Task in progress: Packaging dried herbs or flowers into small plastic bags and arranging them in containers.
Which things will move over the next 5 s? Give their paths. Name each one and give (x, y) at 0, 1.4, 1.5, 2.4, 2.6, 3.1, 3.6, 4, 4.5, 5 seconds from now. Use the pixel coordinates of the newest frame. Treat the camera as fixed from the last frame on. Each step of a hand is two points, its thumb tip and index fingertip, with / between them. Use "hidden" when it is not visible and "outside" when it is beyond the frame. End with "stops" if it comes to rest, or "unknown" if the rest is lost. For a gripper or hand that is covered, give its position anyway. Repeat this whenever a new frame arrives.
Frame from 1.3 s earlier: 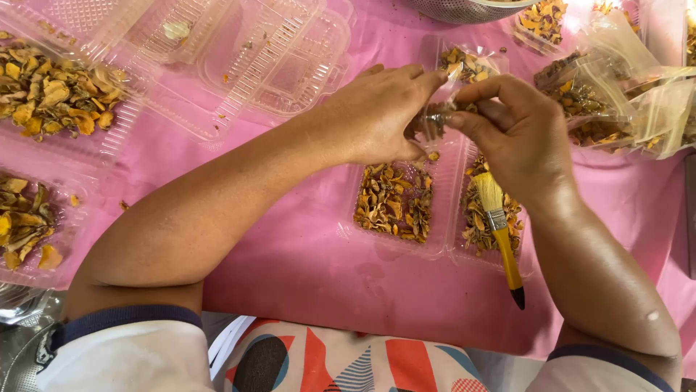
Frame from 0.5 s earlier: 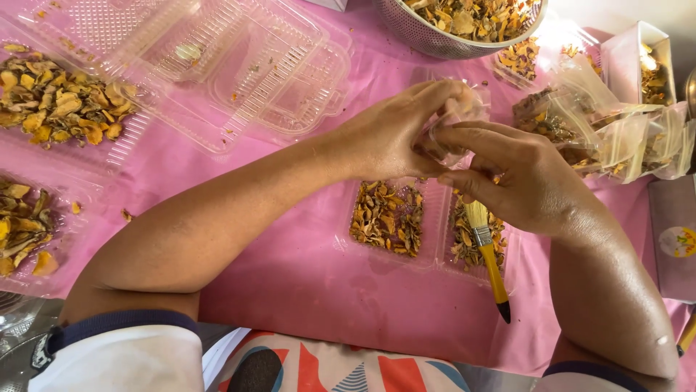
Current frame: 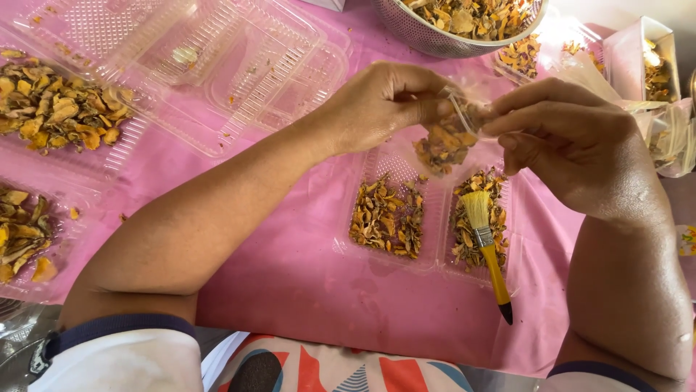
small clear zip bag of dried herbs: (448, 133) (447, 125) (441, 125) (438, 129) (438, 126) (449, 106) (506, 88) (505, 71) (487, 92) (478, 84)
left hand: (442, 110)/(455, 101) (450, 111)/(461, 118) (451, 101)/(461, 99) (446, 96)/(455, 84) (458, 146)/(454, 65) (439, 172)/(420, 54) (429, 171)/(415, 72) (434, 127)/(444, 119) (439, 131)/(438, 133) (449, 142)/(404, 63)
right hand: (506, 135)/(490, 131) (449, 163)/(428, 139) (457, 161)/(443, 126) (467, 140)/(472, 136) (465, 134)/(464, 136) (489, 88)/(480, 99) (557, 94)/(562, 89) (598, 53)/(563, 70) (569, 57)/(543, 77) (531, 78)/(521, 97)

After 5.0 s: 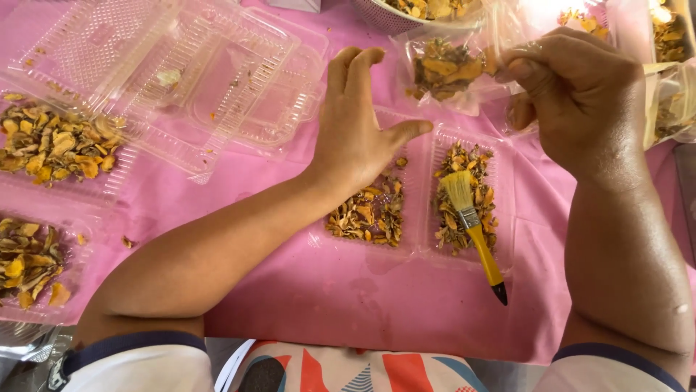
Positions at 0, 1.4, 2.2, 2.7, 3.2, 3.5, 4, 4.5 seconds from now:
small clear zip bag of dried herbs: (455, 68) (428, 103) (408, 96) (414, 110) (420, 124) (417, 123) (418, 135) (418, 135)
pinch of dried herb pieces: hidden hidden hidden hidden hidden (416, 196) (467, 145) (443, 118)
left hand: (436, 130)/(381, 56) (458, 163)/(387, 21) (403, 116)/(390, 54) (407, 142)/(411, 39) (403, 158)/(414, 68) (398, 145)/(408, 73) (386, 147)/(409, 85) (413, 171)/(416, 112)
right hand: (508, 55)/(502, 76) (446, 114)/(444, 124) (430, 215)/(428, 209) (399, 226)/(376, 183) (397, 201)/(380, 195) (425, 200)/(409, 191) (472, 153)/(469, 132) (442, 133)/(461, 102)

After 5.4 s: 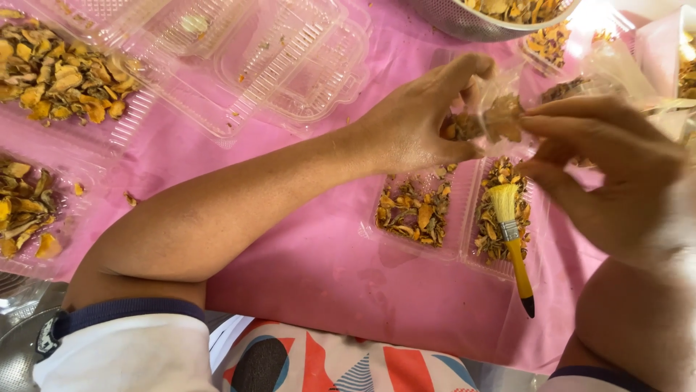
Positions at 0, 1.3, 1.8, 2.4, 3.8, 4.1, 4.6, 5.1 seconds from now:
small clear zip bag of dried herbs: (484, 114) (477, 108) (468, 101) (455, 90) (477, 115) (475, 116) (462, 150) (464, 110)
left hand: (480, 155)/(484, 86) (492, 165)/(485, 44) (466, 52)/(457, 38) (458, 51)/(466, 53) (471, 93)/(480, 84) (475, 90)/(480, 88) (479, 124)/(489, 126) (453, 61)/(425, 82)
right hand: (519, 163)/(525, 122) (499, 136)/(503, 118) (599, 84)/(590, 69) (404, 224)/(385, 203) (509, 82)/(523, 77) (521, 121)/(531, 105) (501, 169)/(462, 145) (491, 198)/(489, 183)

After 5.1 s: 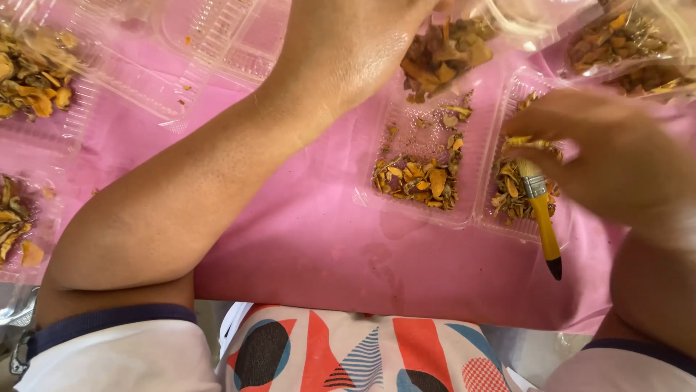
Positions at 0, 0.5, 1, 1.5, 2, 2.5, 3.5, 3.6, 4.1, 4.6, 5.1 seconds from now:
small clear zip bag of dried herbs: (462, 46) (464, 43) (463, 44) (460, 70) (457, 77) (464, 70) (455, 106) (458, 108) (468, 10) (463, 10) (461, 16)
pinch of dried herb pieces: hidden (430, 180) (498, 143) (550, 24) (520, 60) (548, 34) hidden hidden hidden hidden hidden
left hand: outside/(408, 13) outside/(396, 12) outside (472, 22)/(477, 21) (469, 13)/(470, 23) (475, 22)/(477, 27) (478, 59)/(485, 52) (478, 68)/(483, 62) outside outside outside
right hand: (507, 153)/(504, 135) (437, 187)/(414, 181) (500, 139)/(496, 125) (543, 23)/outside (536, 66)/(538, 29) (554, 47)/(578, 4) (514, 115)/(461, 100) (519, 112)/(499, 128) (590, 31)/(581, 9) (462, 116)/(445, 118) (406, 180)/(379, 145)

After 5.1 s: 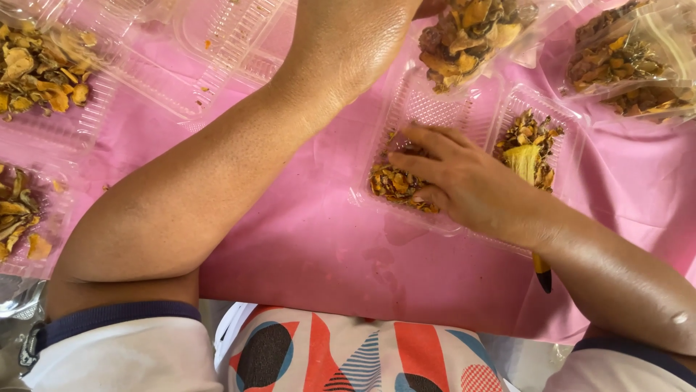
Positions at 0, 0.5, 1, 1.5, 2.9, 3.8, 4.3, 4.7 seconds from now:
small clear zip bag of dried herbs: (478, 38) (488, 42) (497, 71) (492, 81) hidden (487, 71) (482, 76) (479, 90)
pinch of dried herb pieces: hidden (429, 179) (605, 26) hidden hidden hidden hidden hidden
pinch of dried herb pieces: hidden hidden hidden hidden hidden (402, 189) (592, 76) (559, 59)
left hand: outside/(409, 13) outside/(405, 15) (490, 29)/(502, 19) (490, 34)/(503, 28) unknown
right hand: (413, 190)/(388, 155) (442, 173)/(417, 173) (605, 38)/(631, 0) (594, 35)/(599, 22) (447, 211)/(417, 173) (426, 199)/(395, 202) (574, 96)/(585, 66) (564, 58)/(557, 45)

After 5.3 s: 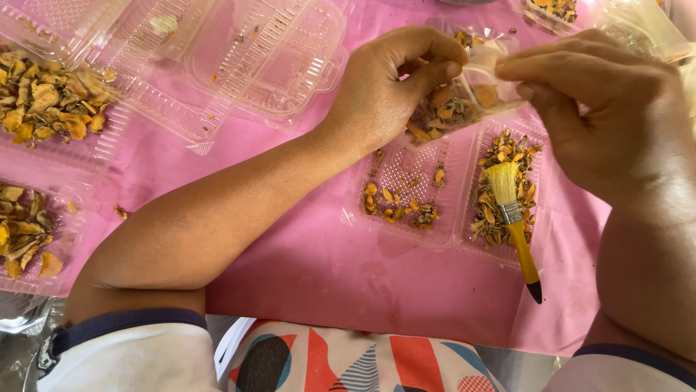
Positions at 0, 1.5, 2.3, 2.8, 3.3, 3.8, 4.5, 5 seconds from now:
small clear zip bag of dried herbs: (457, 103) (452, 75) (454, 80) (452, 82) (460, 90) (464, 111) (460, 125) (462, 115)
pinch of dried herb pieces: hidden hidden hidden (411, 205) (395, 210) (558, 80) (531, 102) (488, 105)
left hand: (459, 67)/(463, 61) (439, 28)/(427, 48) (418, 46)/(404, 50) (420, 52)/(414, 50) (449, 41)/(449, 36) (459, 76)/(466, 67) (461, 99)/(471, 93) (464, 86)/(466, 81)
right hand: (521, 73)/(508, 66) (539, 114)/(556, 92) (445, 217)/(428, 208) (424, 204)/(408, 206) (419, 213)/(395, 220) (542, 104)/(557, 77) (521, 105)/(509, 89) (529, 68)/(523, 72)

